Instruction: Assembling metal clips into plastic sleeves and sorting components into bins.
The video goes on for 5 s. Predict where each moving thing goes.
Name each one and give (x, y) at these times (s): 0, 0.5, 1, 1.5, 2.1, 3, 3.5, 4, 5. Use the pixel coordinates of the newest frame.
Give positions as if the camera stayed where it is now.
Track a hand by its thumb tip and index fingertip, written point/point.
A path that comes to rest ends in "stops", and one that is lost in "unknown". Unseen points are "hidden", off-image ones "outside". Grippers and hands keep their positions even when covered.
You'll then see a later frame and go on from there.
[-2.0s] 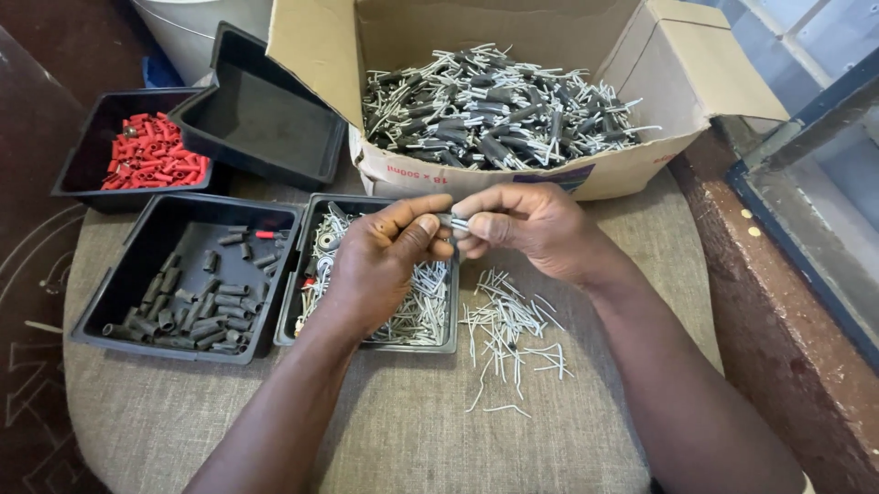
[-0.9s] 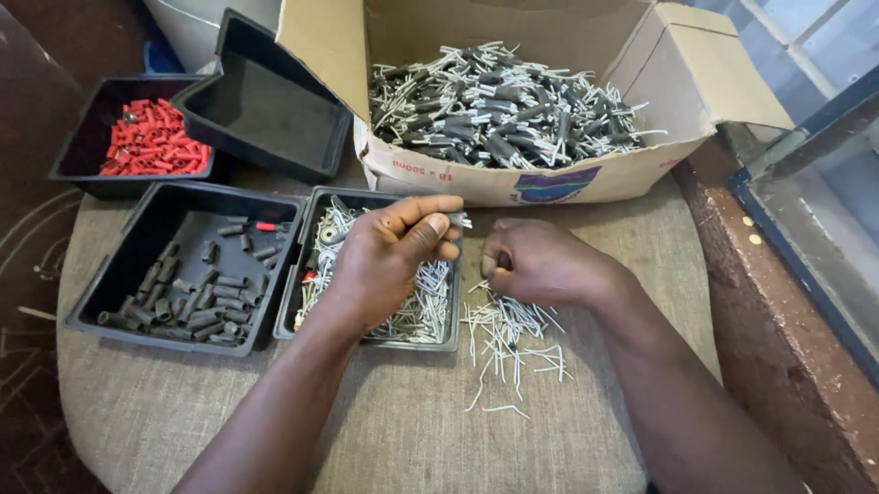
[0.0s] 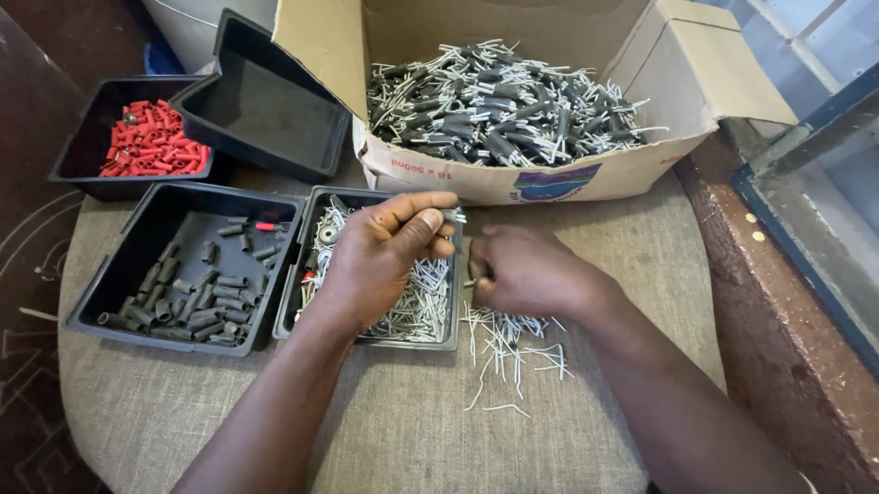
dark grey plastic sleeve: (449, 215) (446, 213) (452, 216) (463, 221) (454, 211) (466, 223) (450, 215) (453, 211) (422, 189)
short metal wire clip: (472, 283) (485, 236) (465, 219) (474, 218) (478, 213) (477, 224) (464, 217) (468, 213) hidden
left hand: (434, 215)/(453, 197) (430, 213)/(449, 195) (437, 218)/(454, 198) (446, 220)/(463, 203) (437, 212)/(453, 195) (454, 223)/(468, 204) (437, 213)/(457, 195) (437, 212)/(454, 193) (407, 191)/(423, 172)
right hand: (473, 294)/(480, 279) (491, 249)/(469, 245) (475, 225)/(467, 215) (475, 226)/(478, 208) (491, 192)/(489, 188) (478, 228)/(476, 225) (495, 201)/(490, 202) (480, 199)/(471, 194) (470, 268)/(446, 269)

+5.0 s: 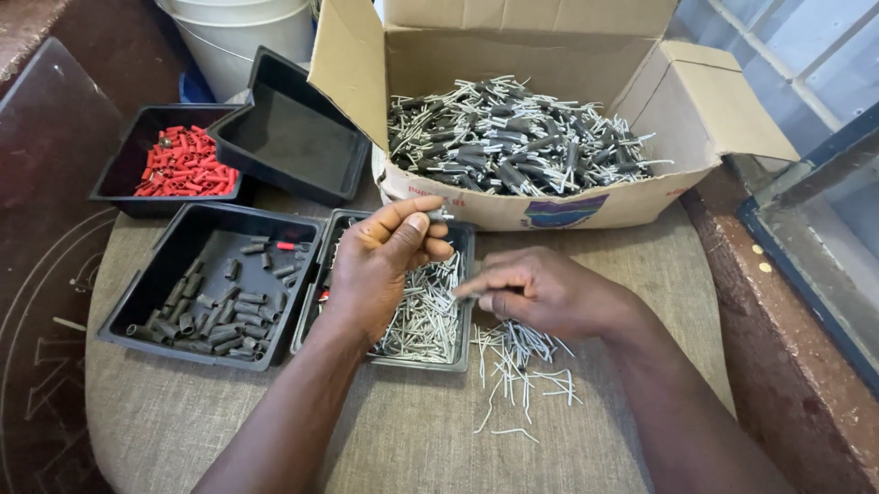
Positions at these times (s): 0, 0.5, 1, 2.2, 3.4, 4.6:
dark grey plastic sleeve: (435, 215) (446, 224) (455, 228) (456, 229) (461, 229) (477, 235)
short metal wire clip: hidden (502, 220) (488, 223) (480, 224) (479, 229) (489, 234)
left hand: (421, 217)/(437, 199) (432, 225)/(449, 205) (440, 229)/(457, 212) (441, 230)/(458, 209) (446, 233)/(463, 209) (459, 238)/(475, 218)
right hand: (479, 292)/(457, 292) (508, 221)/(511, 207) (486, 232)/(494, 218) (502, 224)/(503, 227) (500, 226)/(485, 247) (483, 250)/(482, 216)

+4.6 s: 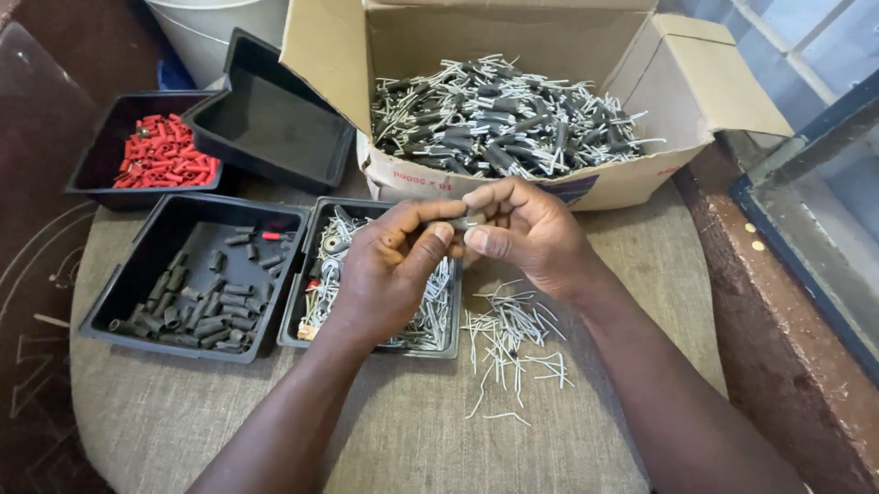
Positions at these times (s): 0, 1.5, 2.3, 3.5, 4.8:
dark grey plastic sleeve: (463, 222) (486, 147) hidden hidden hidden
left hand: (443, 226)/(459, 205) (361, 205)/(378, 184) (376, 213)/(394, 200) (285, 194)/(297, 179) (216, 229)/(209, 222)
right hand: (469, 237)/(468, 203) (488, 144)/(484, 130) (524, 338)/(526, 330) (527, 304)/(512, 277) (519, 297)/(505, 277)

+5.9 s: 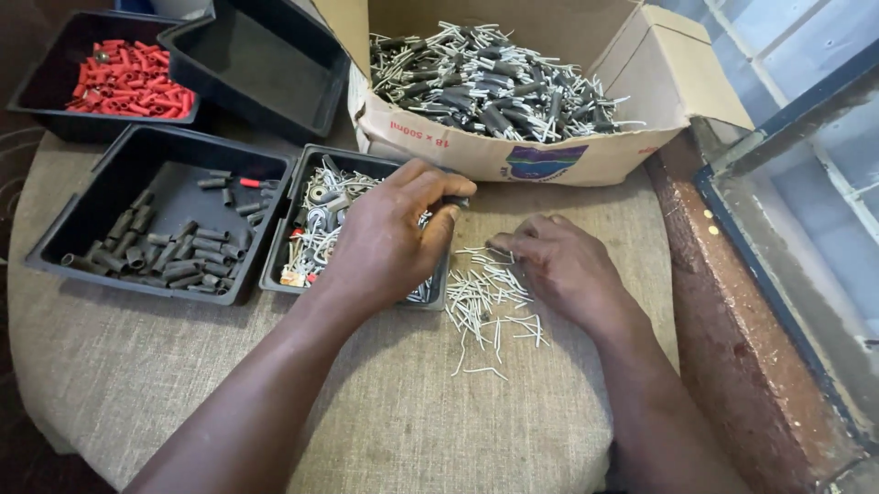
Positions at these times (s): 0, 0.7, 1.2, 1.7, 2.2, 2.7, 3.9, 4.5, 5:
dark grey plastic sleeve: (456, 202) (453, 199) (452, 199) (453, 203) (453, 202) (447, 191) (444, 189) (453, 192) (446, 186)
short metal wire clip: hidden (513, 240) (517, 242) (522, 247) (492, 208) (473, 188) (457, 195) (466, 196) (459, 192)
left hand: (453, 215)/(472, 188) (450, 211)/(469, 184) (449, 210)/(468, 185) (449, 215)/(468, 189) (447, 206)/(470, 186) (436, 196)/(457, 176) (434, 179)/(445, 172) (441, 184)/(450, 177) (435, 177)/(447, 169)
right hand: (512, 257)/(492, 245) (510, 258)/(525, 267) (519, 243)/(520, 248) (533, 250)/(531, 257) (514, 221)/(507, 213) (495, 193)/(484, 182) (509, 205)/(499, 197) (475, 244)/(475, 242) (489, 212)/(487, 206)

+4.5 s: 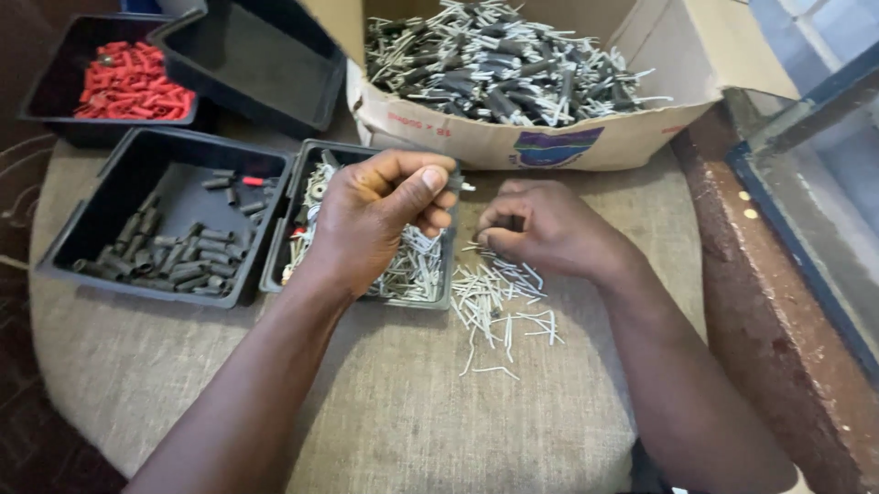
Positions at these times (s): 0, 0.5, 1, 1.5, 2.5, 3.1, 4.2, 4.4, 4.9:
dark grey plastic sleeve: (453, 182) (446, 177) (461, 190) (470, 198) (451, 184) (461, 195) (460, 184) (461, 187) (477, 195)
short metal wire clip: hidden hidden hidden hidden (500, 201) (486, 202) (480, 191) (480, 192) (486, 197)
left hand: (440, 175)/(450, 167) (433, 168)/(446, 159) (447, 183)/(460, 173) (455, 189)/(468, 178) (437, 173)/(454, 165) (447, 185)/(460, 177) (444, 178)/(453, 160) (446, 180)/(455, 166) (462, 190)/(471, 175)
right hand: (482, 236)/(482, 234) (495, 202)/(493, 195) (481, 189)/(481, 183) (478, 199)/(485, 187) (524, 211)/(521, 217) (507, 205)/(513, 216) (492, 189)/(489, 223) stops

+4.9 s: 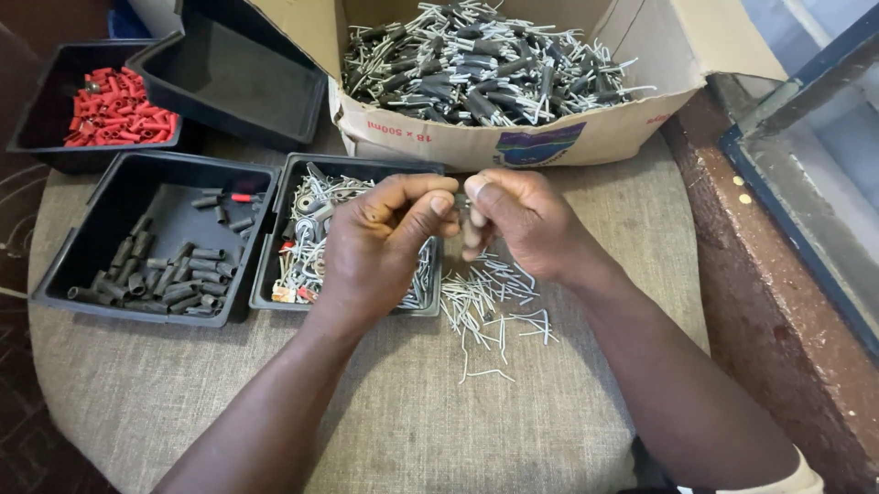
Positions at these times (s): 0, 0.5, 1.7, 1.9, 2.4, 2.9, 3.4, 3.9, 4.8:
dark grey plastic sleeve: (459, 200) (438, 183) (446, 195) (447, 197) (449, 199) (449, 201) (446, 196) (452, 202) (452, 206)
short metal wire clip: (468, 202) (453, 183) hidden hidden hidden hidden hidden hidden hidden
left hand: (443, 197)/(451, 181) (421, 183)/(431, 167) (424, 191)/(441, 173) (425, 193)/(440, 173) (430, 193)/(443, 177) (430, 194)/(445, 179) (425, 192)/(440, 177) (433, 196)/(445, 185) (436, 197)/(450, 188)
right hand: (473, 195)/(477, 230) (521, 245)/(538, 265) (488, 215)/(480, 197) (483, 215)/(477, 201) (481, 204)/(471, 198) (482, 201)/(465, 201) (474, 198)/(457, 195) (473, 203)/(462, 191) (484, 209)/(471, 199)

